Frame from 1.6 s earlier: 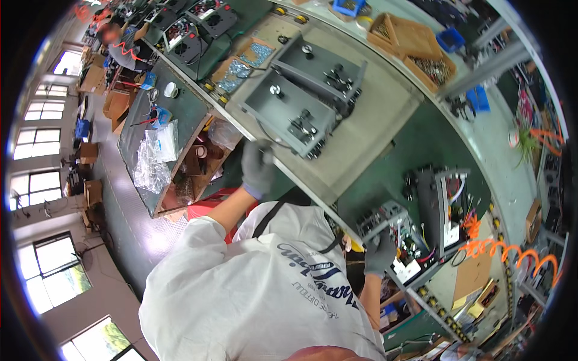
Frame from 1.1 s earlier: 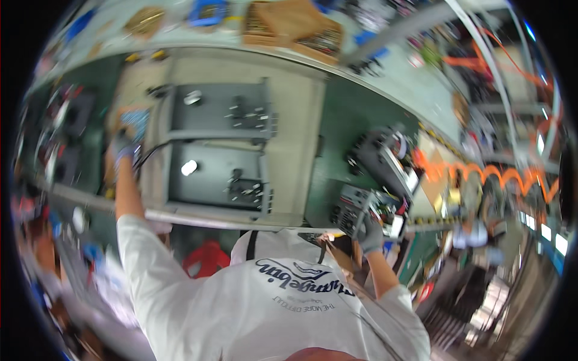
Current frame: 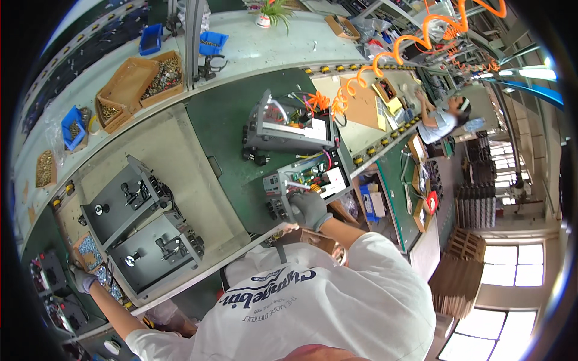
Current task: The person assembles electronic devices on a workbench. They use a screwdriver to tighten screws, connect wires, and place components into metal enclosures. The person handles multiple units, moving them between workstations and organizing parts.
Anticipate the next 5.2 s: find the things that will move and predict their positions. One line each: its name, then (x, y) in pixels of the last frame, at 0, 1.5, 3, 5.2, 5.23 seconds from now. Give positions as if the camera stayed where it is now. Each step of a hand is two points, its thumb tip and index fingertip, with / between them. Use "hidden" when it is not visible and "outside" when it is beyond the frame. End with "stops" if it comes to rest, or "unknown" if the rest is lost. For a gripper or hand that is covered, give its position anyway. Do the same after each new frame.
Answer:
red pneumatic screwdriver with orange hose: hidden (381, 174) (389, 187) (375, 183) (374, 181)
left hand: (68, 265)/(69, 264) (300, 215)/(299, 204) (305, 207)/(311, 211) (304, 189)/(303, 188) (304, 191)/(305, 189)
right hand: (293, 211)/(292, 203) (381, 177)/(367, 167) (399, 183)/(393, 168) (357, 185)/(358, 174) (356, 184)/(357, 174)

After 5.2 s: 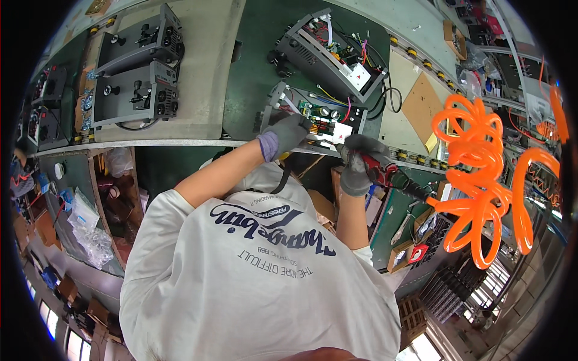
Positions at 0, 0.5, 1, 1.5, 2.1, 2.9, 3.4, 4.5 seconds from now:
red pneumatic screwdriver with orange hose: (377, 169) (381, 170) (388, 187) (393, 183) (389, 174) (381, 170) (382, 171) (406, 135)
left hand: (304, 129)/(307, 129) (302, 129)/(309, 126) (299, 121)/(306, 129) (308, 124)/(312, 135) (302, 140)/(308, 138) (302, 139)/(309, 135) (307, 128)/(310, 129) (306, 98)/(312, 104)
right hand: (355, 154)/(365, 146) (363, 158)/(372, 145) (388, 187)/(409, 168) (395, 187)/(412, 168) (388, 167)/(396, 161) (361, 158)/(375, 150) (360, 158)/(369, 151) (408, 140)/(420, 119)

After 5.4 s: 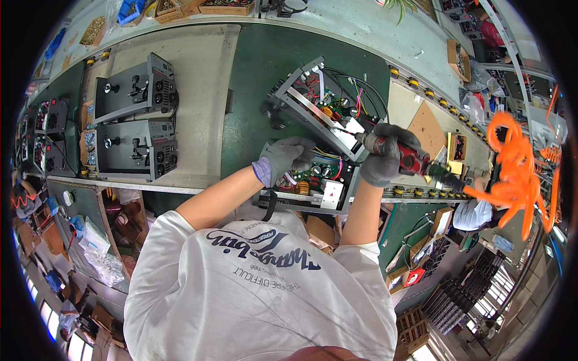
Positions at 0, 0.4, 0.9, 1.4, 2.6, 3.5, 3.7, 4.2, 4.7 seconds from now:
red pneumatic screwdriver with orange hose: (402, 156) (404, 140) (402, 140) (388, 182) (413, 171) (405, 142) (399, 136) (403, 134) (354, 212)
left hand: (300, 147)/(311, 146) (302, 142)/(309, 146) (301, 140)/(308, 140) (287, 141)/(291, 144) (281, 143)/(290, 153) (281, 149)/(286, 152) (281, 149)/(286, 152) (276, 151)/(283, 158) (316, 223)/(305, 180)
right hand: (388, 138)/(396, 131) (382, 124)/(392, 119) (379, 124)/(390, 116) (388, 179)/(411, 162) (406, 155)/(415, 146) (385, 126)/(397, 121) (382, 122)/(394, 115) (386, 121)/(395, 114) (363, 210)/(355, 178)

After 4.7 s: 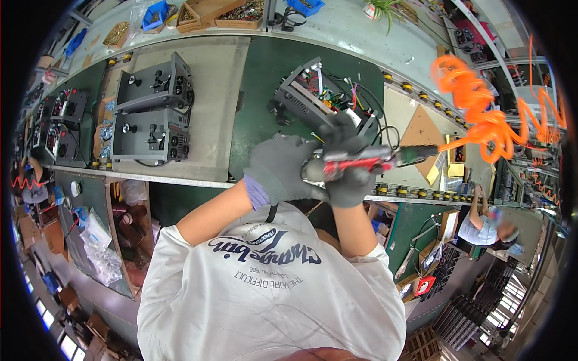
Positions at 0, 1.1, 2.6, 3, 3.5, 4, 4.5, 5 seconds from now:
red pneumatic screwdriver with orange hose: (352, 164) (333, 186) (325, 183) (359, 123) (351, 111) (349, 108) (345, 106) (355, 108)
left hand: (318, 191)/(307, 151) (270, 210)/(246, 170) (268, 208)/(251, 167) (277, 123)/(259, 92) (291, 103)/(284, 69) (292, 103)/(283, 68) (294, 105)/(287, 69) (286, 104)/(291, 76)
right hand: (360, 159)/(350, 134) (336, 196)/(342, 182) (331, 194)/(330, 169) (356, 136)/(366, 118) (347, 120)/(354, 103) (345, 116)/(352, 101) (342, 116)/(346, 101) (355, 123)/(361, 99)

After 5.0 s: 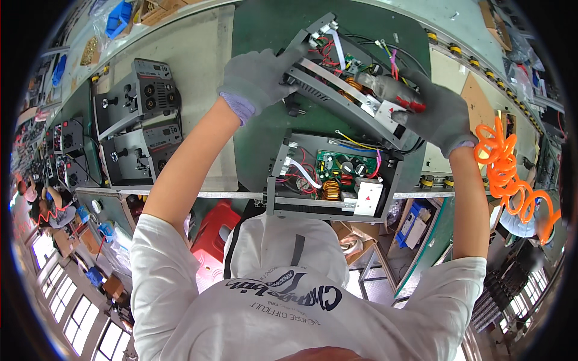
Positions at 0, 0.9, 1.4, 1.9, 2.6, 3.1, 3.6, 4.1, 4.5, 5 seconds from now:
open gray welder chassis: (332, 179) (343, 181) (445, 185) (470, 196) stops
open gray welder chassis: (352, 81) (362, 84) (465, 118) (495, 131) stops
gray welder chassis with wire feeder: (141, 153) (141, 153) (141, 153) (141, 153) (130, 165) (167, 149) stops
gray welder chassis with wire feeder: (137, 97) (137, 97) (137, 97) (137, 97) (126, 101) (160, 83) (154, 89) (154, 89) (154, 89) (160, 89)
red pneumatic screwdriver with orange hose: (397, 94) (382, 271) (376, 267) (366, 221) (210, 175) (237, 182) (225, 191) (279, 231) hidden hidden
green conveyor pallet: (325, 110) (337, 103) (432, 114) (468, 134) stops
translucent gray conveyor pallet: (167, 113) (167, 113) (167, 113) (167, 113) (135, 126) (174, 110) (181, 110) stops
left hand: (293, 91)/(295, 50) (280, 177)/(280, 154) (386, 187)/(383, 172) (238, 189)/(246, 183) (124, 186)/(126, 184) (140, 148)/(145, 148) (115, 130)/(115, 127) (105, 132)/(101, 130) (102, 116)/(101, 107) (173, 80)/(173, 65)
right hand: (398, 118)/(406, 78) (399, 262)/(388, 259) (382, 263)/(375, 262) (351, 219)/(350, 211) (208, 186)/(211, 169) (238, 190)/(235, 170) (228, 199)/(232, 184) (267, 238)/(280, 239) (264, 213)/(271, 215) (252, 197)/(260, 193)

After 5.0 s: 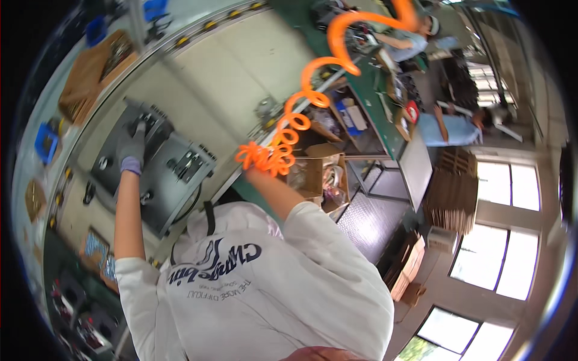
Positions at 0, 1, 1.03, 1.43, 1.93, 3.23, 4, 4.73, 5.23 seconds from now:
gray welder chassis with wire feeder: (172, 183) (179, 172) (182, 168) (198, 142) (192, 165) (169, 185) (159, 196) stops
gray welder chassis with wire feeder: (129, 147) (143, 96) (137, 99) (112, 146) (97, 176) stops
left hand: (141, 123)/(130, 121) (98, 101)/(110, 91) (92, 111)/(104, 100) (87, 194)/(91, 188) (188, 192)/(182, 178) (142, 218)/(142, 212) (128, 209)/(122, 202) (151, 215)/(147, 205) (149, 220)/(140, 213)
right hand: (248, 174)/(250, 168) (211, 147)/(208, 127) (215, 143)/(212, 124) (218, 146)/(208, 131) (204, 174)/(198, 155) (148, 231)/(147, 219) (174, 173)/(172, 170) (172, 212)/(177, 204) (172, 204)/(162, 210)

